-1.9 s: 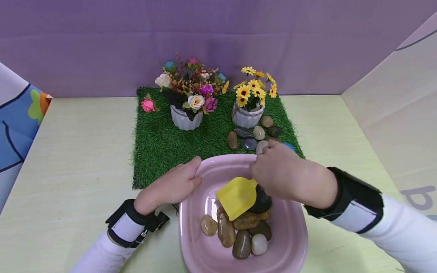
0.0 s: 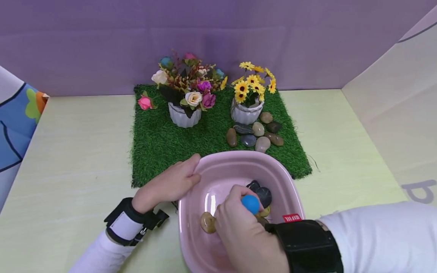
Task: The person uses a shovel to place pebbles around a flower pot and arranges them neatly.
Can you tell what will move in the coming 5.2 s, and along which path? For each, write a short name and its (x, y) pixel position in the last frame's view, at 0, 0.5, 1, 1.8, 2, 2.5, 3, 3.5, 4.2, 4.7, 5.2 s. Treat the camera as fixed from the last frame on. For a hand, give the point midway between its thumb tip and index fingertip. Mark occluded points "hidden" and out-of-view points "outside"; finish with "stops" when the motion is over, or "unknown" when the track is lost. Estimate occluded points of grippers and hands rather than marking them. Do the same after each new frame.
yellow toy shovel with blue handle end: (232, 210) (232, 211) (237, 217) (227, 208) (226, 207) (226, 208) (224, 203) (224, 208) (219, 211) (220, 221) (229, 210)
small round tan pebble: (208, 222) (206, 218) (204, 213) (200, 205) (199, 201) (197, 201) (196, 200) (196, 210) (196, 215) (205, 227) (219, 215)
long brown pebble: (221, 216) (221, 227) (210, 225) (205, 214) (207, 214) (205, 216) (207, 212) (212, 220) (215, 222) (228, 231) (246, 214)

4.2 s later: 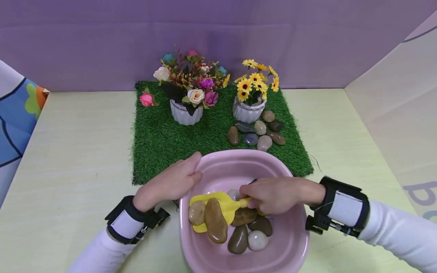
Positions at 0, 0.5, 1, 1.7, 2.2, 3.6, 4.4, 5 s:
yellow toy shovel with blue handle end: (220, 210) (222, 220) (231, 209) (245, 188) (247, 161) (245, 121) (239, 128) (239, 132)
small round tan pebble: (197, 213) (206, 226) (220, 214) (234, 193) (235, 166) (233, 119) (229, 127) (229, 131)
long brown pebble: (216, 221) (229, 230) (248, 214) (263, 194) (264, 171) (252, 130) (245, 135) (244, 138)
right hand: (245, 202) (247, 205) (258, 194) (275, 174) (277, 157) (266, 131) (261, 136) (258, 140)

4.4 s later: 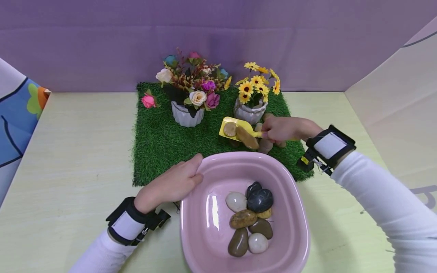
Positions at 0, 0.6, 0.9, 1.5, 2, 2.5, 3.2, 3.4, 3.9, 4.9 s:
yellow toy shovel with blue handle end: (240, 130) (240, 134) (239, 131) (238, 130) (242, 130) (252, 129) (250, 123) (247, 121) (242, 128) (240, 170)
small round tan pebble: (230, 129) (230, 133) (229, 131) (216, 128) stops
long brown pebble: (247, 137) (246, 140) (243, 139) (227, 133) (221, 139) (221, 142) stops
right hand: (262, 138) (259, 142) (257, 140) (253, 137) (257, 135) (268, 129) (263, 126) (261, 125) (265, 134) (255, 152)

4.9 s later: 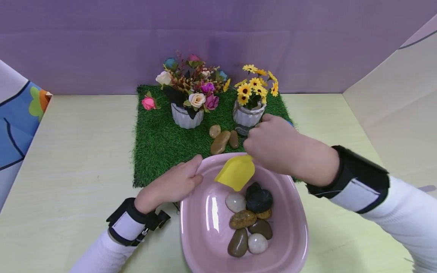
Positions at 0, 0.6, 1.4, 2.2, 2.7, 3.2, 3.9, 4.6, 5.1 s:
yellow toy shovel with blue handle end: (238, 170) (231, 178) (238, 190) (235, 205) (236, 213) (231, 222) (230, 225) (229, 230) (225, 227)
oval pale gray pebble: (236, 202) (236, 202) (229, 208) (215, 225) (212, 226) (211, 226) (212, 229) (210, 235) (206, 227)
mottled golden-brown pebble: (242, 219) (242, 219) (241, 219) (228, 234) (223, 238) (220, 241) (221, 244) (221, 250) (216, 244)
right hand: (253, 153) (234, 155) (239, 166) (244, 183) (257, 199) (246, 208) (245, 209) (239, 211) (238, 210)

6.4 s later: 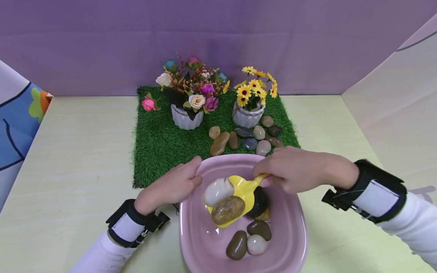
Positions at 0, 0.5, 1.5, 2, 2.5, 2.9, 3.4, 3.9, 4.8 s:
yellow toy shovel with blue handle end: (236, 195) (241, 171) (237, 124) (230, 127) (229, 131) (227, 133) (224, 138) stops
oval pale gray pebble: (218, 192) (224, 165) (223, 112) (217, 117) (215, 122) (214, 124) (211, 130) (210, 132) (207, 134)
mottled golden-brown pebble: (228, 210) (232, 184) (226, 127) (219, 131) (217, 135) (215, 137) (212, 142) (210, 144) (206, 144)
right hand: (256, 182) (262, 164) (261, 125) (253, 128) (249, 132) (246, 134) (242, 138) (238, 139) (236, 140)

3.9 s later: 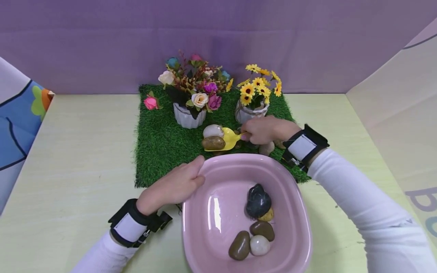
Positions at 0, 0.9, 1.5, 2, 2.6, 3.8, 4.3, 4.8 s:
yellow toy shovel with blue handle end: (225, 139) (225, 140) (227, 139) (232, 138) (245, 136) (260, 151) (255, 165) (252, 170)
right hand: (241, 139) (239, 139) (241, 134) (244, 133) (262, 133) (277, 141) (270, 149) (258, 149)

